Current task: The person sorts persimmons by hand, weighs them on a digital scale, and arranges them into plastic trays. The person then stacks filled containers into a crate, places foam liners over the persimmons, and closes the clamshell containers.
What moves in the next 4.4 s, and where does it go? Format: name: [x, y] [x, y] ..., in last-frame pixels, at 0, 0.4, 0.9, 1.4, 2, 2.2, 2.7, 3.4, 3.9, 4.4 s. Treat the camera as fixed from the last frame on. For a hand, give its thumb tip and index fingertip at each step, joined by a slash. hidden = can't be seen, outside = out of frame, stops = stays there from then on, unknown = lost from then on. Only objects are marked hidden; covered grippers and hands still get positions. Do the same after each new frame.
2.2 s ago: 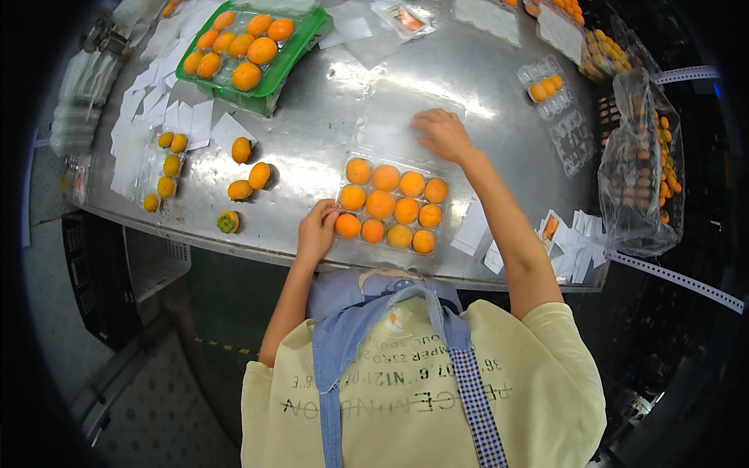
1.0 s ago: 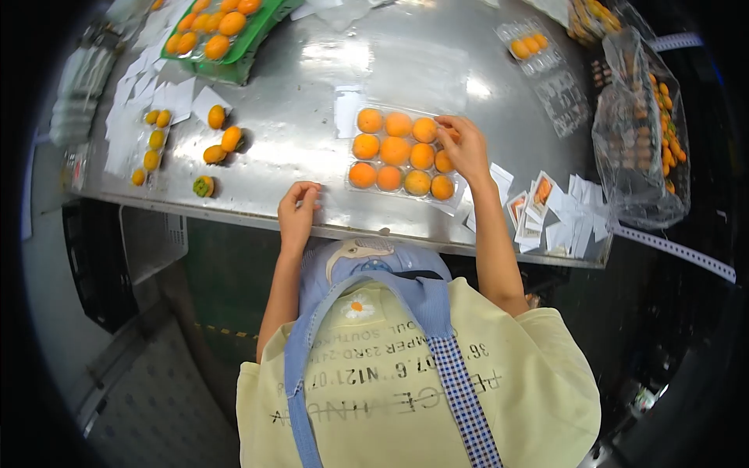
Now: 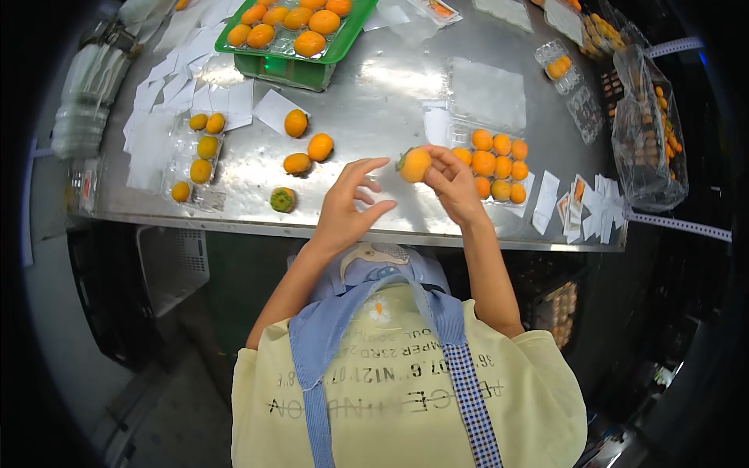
yellow-orange persimmon: [414, 165] [324, 169] [294, 139] [311, 109] [220, 96] [224, 101] [224, 101] [222, 110] [223, 107] [234, 115]
orange persimmon with green calyx: [481, 187] [481, 187] [481, 188] [458, 170] [343, 162] [339, 159] [333, 153] [328, 161] stops
left hand: [389, 205]/[386, 163] [353, 204]/[356, 168] [314, 151]/[346, 162] [344, 181]/[352, 146] [323, 167]/[340, 151] [326, 169]/[336, 153] [321, 163]/[333, 148] [315, 159]/[328, 165] [313, 154]/[324, 143] [320, 166]/[320, 147]
right hand: [424, 171]/[419, 150] [392, 195]/[388, 189] [475, 199]/[490, 180] [456, 178]/[466, 159] [341, 182]/[347, 139] [337, 165]/[334, 135] [335, 156]/[334, 132] [324, 176]/[324, 137] [330, 163]/[335, 135] [333, 167]/[336, 142]

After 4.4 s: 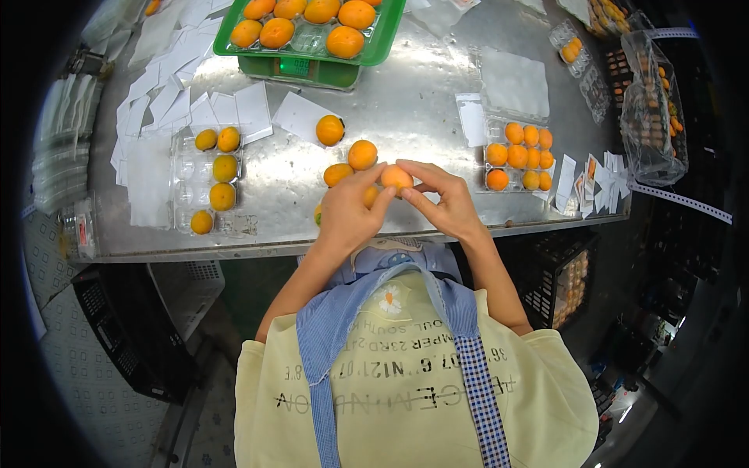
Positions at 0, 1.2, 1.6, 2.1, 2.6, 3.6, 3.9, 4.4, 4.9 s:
yellow-orange persimmon: [371, 195] [370, 194] [382, 187] [420, 191] [425, 193] [372, 183] [366, 187] [377, 170] [365, 164]
orange persimmon with green calyx: [397, 179] [391, 185] [508, 152] hidden hidden hidden hidden hidden hidden
left hand: [391, 191]/[383, 167] [389, 190]/[384, 178] [390, 184]/[394, 167] [442, 212]/[427, 172] [440, 216]/[422, 174] [320, 195]/[329, 186] [332, 199]/[330, 189] [336, 190]/[332, 177] [329, 175]/[332, 159]
right hand: [406, 191]/[403, 162] [401, 195]/[394, 168] [508, 146]/[491, 142] [584, 106]/[579, 95] [457, 208]/[445, 175] [367, 212]/[373, 167] [362, 217]/[365, 171] [375, 196]/[377, 153] [361, 192]/[367, 145]

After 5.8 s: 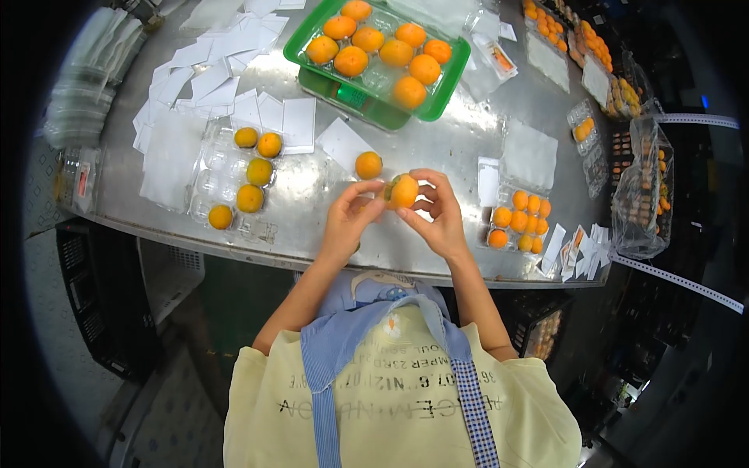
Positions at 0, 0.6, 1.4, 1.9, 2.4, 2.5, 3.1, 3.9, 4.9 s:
yellow-orange persimmon: [403, 191] [382, 74] stops
deep orange persimmon: [499, 239] [499, 239] [499, 239] [499, 239] [500, 241] [504, 239] [481, 231] [423, 229] [417, 44]
left hand: [381, 202]/[383, 186] [351, 191]/[353, 184] [347, 210]/[349, 204] [390, 232]/[387, 226] [390, 232]/[388, 225] [388, 231]/[385, 225] [386, 230]/[383, 222] [409, 220]/[413, 223] [324, 186]/[321, 184]
right hand: [399, 211]/[413, 174] [381, 86]/[387, 60] [432, 178]/[432, 165] [499, 245]/[505, 239] [497, 243]/[513, 240] [500, 242]/[516, 237] [476, 243]/[499, 222] [426, 250]/[436, 218] [410, 63]/[427, 31]

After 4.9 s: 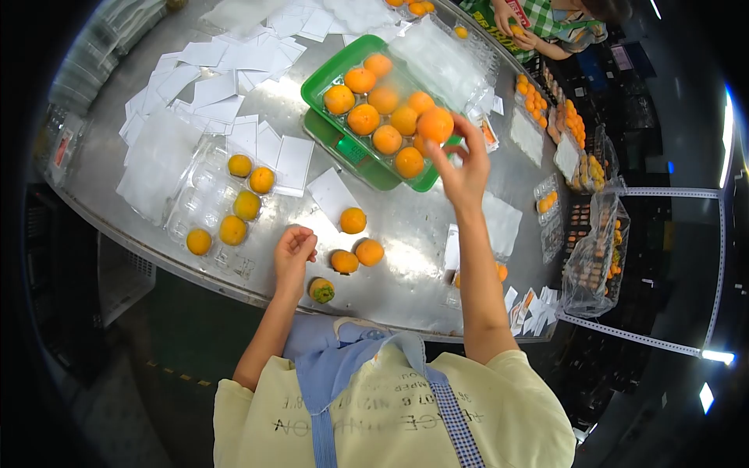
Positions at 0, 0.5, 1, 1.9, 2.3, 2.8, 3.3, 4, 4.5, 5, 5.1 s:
deep orange persimmon: [435, 125] [398, 82] stops
large orange persimmon: [424, 144] [424, 144] [424, 144] [424, 144] [424, 144] [428, 141] [455, 151] [491, 288] [457, 299] stops
left hand: [314, 237]/[311, 233] [303, 237]/[300, 234] [302, 241]/[305, 237] [299, 251]/[305, 245] [304, 256]/[302, 257] [285, 270]/[279, 285] [286, 266]/[284, 281] [293, 264]/[290, 284] [296, 264]/[292, 283] unknown
right hand: [427, 144]/[450, 118] [398, 88]/[412, 76] [419, 94]/[425, 80] [479, 137]/[467, 149] [458, 146]/[446, 160] [434, 156]/[430, 128] [460, 161]/[465, 144] [496, 292]/[498, 280] [457, 305]/[474, 297] [492, 309]/[499, 309] [488, 309]/[497, 309]

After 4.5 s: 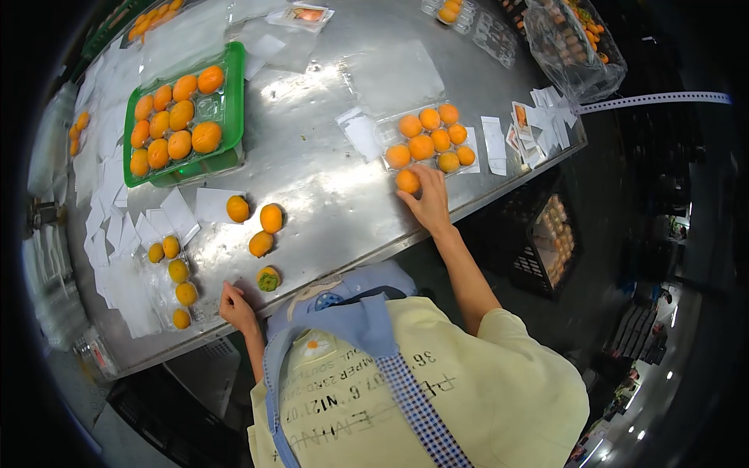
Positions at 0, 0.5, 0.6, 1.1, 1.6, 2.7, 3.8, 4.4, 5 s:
small yellow-orange persimmon: [465, 156] [465, 156] [465, 154] [445, 153] [294, 234] [197, 111] [206, 108] stops
right hand: [403, 191]/[413, 169] [466, 160]/[479, 153] [463, 162]/[477, 155] [438, 170]/[451, 139] [318, 250]/[302, 199] [199, 120]/[195, 94] [242, 114]/[242, 98] [244, 122]/[244, 109] [242, 114]/[243, 104]

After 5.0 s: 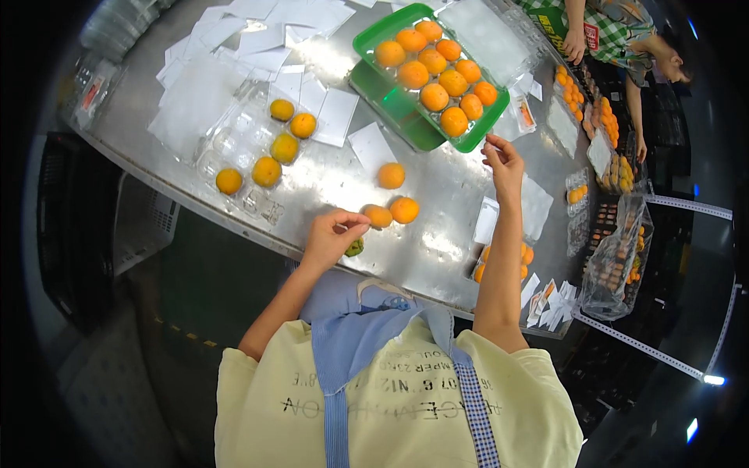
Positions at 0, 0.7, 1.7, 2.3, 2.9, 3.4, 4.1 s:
clear clamshell container of persimmons: [442, 73] [438, 75] [432, 77] [452, 207] [455, 249] [470, 253] [473, 250]
white foam liner sheet: [488, 39] [488, 39] [435, 75] [463, 208] [461, 251] [473, 255] [476, 255]
left hand: [366, 227]/[367, 221] [363, 133]/[365, 125] [414, 41]/[396, 42] [455, 213]/[445, 185] [437, 257]/[427, 232] [467, 257]/[458, 226] [528, 196]/[513, 186]
right hand: [487, 146]/[487, 138] [512, 86]/[516, 91] [481, 104]/[489, 108] [493, 249]/[503, 230] [489, 278]/[495, 266] [516, 273]/[508, 267] [470, 270]/[481, 257]

